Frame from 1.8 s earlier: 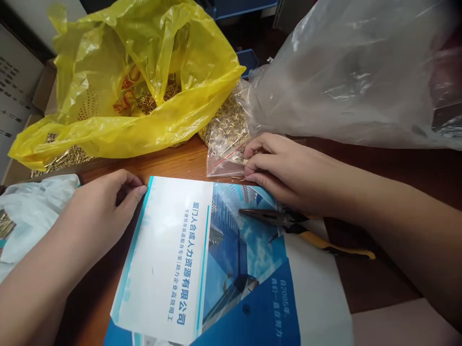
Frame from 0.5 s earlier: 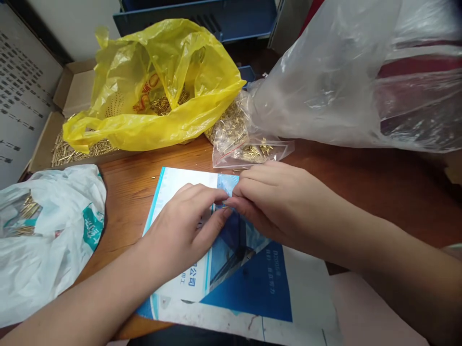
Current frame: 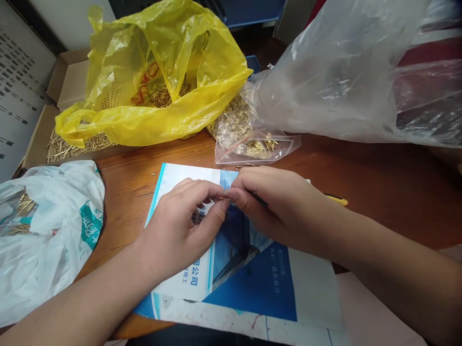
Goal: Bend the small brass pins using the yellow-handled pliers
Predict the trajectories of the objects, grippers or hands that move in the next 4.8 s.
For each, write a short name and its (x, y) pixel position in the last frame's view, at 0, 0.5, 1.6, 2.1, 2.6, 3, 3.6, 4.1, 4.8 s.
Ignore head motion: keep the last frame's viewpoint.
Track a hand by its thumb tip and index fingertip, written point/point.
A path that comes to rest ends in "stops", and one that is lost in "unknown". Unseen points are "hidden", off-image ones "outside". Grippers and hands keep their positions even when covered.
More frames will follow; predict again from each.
small brass pin: (224, 198) (228, 195) (218, 188) (217, 200) (217, 200) (219, 199) (220, 199) (220, 200) (223, 195)
small brass pin: hidden hidden hidden hidden hidden hidden hidden (239, 176) (228, 189)
left hand: (222, 203)/(230, 199) (225, 194)/(228, 200) (213, 192)/(216, 192) (217, 202)/(214, 205) (218, 202)/(213, 206) (218, 199)/(212, 205) (219, 202)/(217, 206) (219, 202)/(215, 206) (221, 199)/(214, 207)
right hand: (227, 192)/(240, 206) (237, 199)/(245, 211) (212, 158)/(220, 174) (169, 116)/(168, 99) (171, 102)/(172, 97) (175, 95)/(180, 89) (215, 160)/(224, 177) (232, 192)/(249, 186) (229, 190)/(226, 195)

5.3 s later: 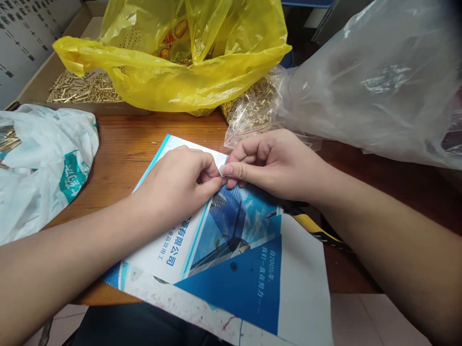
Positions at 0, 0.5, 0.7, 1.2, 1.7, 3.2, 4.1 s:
yellow-handled pliers: (299, 215) (299, 215) (299, 215) (299, 215) (299, 215) (314, 172) (261, 198)
right hand: (215, 180)/(227, 180) (210, 178)/(230, 185) (212, 178)/(231, 183) (222, 173)/(233, 177) (222, 178)/(236, 181) (272, 179)/(287, 184) (257, 207)/(274, 210)

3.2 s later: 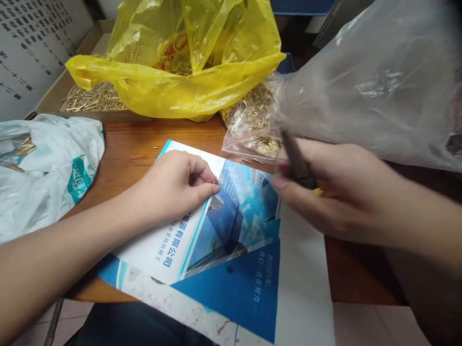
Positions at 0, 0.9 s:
yellow-handled pliers: (305, 177) (256, 202)
right hand: (265, 184)/(281, 188) (253, 210)/(269, 214)

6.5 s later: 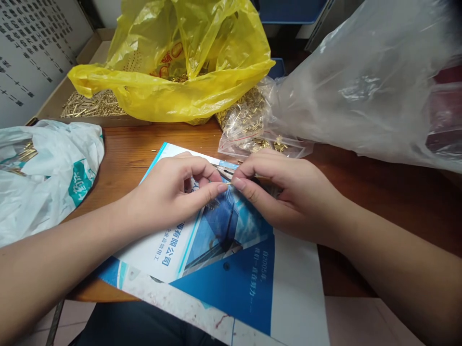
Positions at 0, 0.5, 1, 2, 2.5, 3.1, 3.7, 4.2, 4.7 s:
small brass pin: (228, 184) (229, 181) (230, 183) (229, 181) (227, 183) (228, 180) (217, 170) hidden hidden
left hand: (226, 186)/(219, 191) (222, 185)/(222, 188) (226, 186)/(211, 192) (225, 179)/(215, 195) (225, 182)/(214, 197) (227, 184)/(229, 190) (220, 170)/(215, 188) (217, 172)/(221, 185) (217, 173)/(227, 181)
right hand: (237, 182)/(236, 193) (240, 179)/(240, 190) (237, 179)/(238, 192) (237, 178)/(237, 189) (237, 183)/(238, 195) (237, 178)/(234, 189) (251, 170)/(249, 181) (243, 175)/(246, 189) (241, 177)/(243, 192)

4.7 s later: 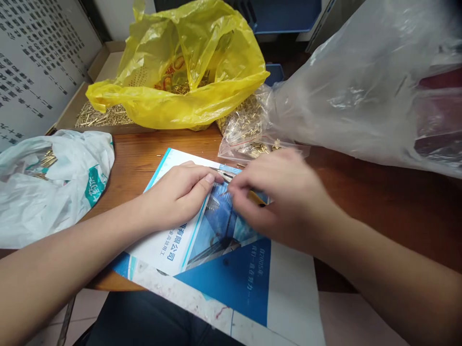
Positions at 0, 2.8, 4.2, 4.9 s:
yellow-handled pliers: (230, 178) (263, 187) (246, 185) (246, 185)
left hand: (216, 177)/(226, 184) (267, 186)/(267, 188) (216, 176)/(211, 173) (215, 178)/(211, 172)

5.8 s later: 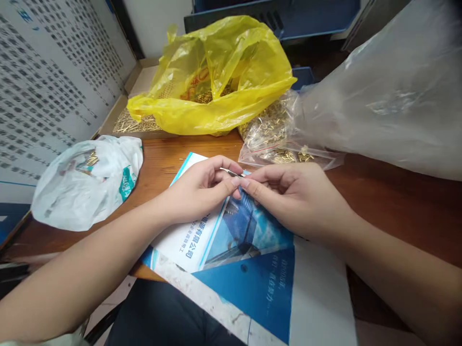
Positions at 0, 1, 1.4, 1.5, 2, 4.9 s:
right hand: (238, 185)/(239, 197) (285, 168)/(311, 183) (280, 173)/(279, 174) (280, 171)/(279, 176) (284, 171)/(284, 179) (213, 59)/(218, 35)

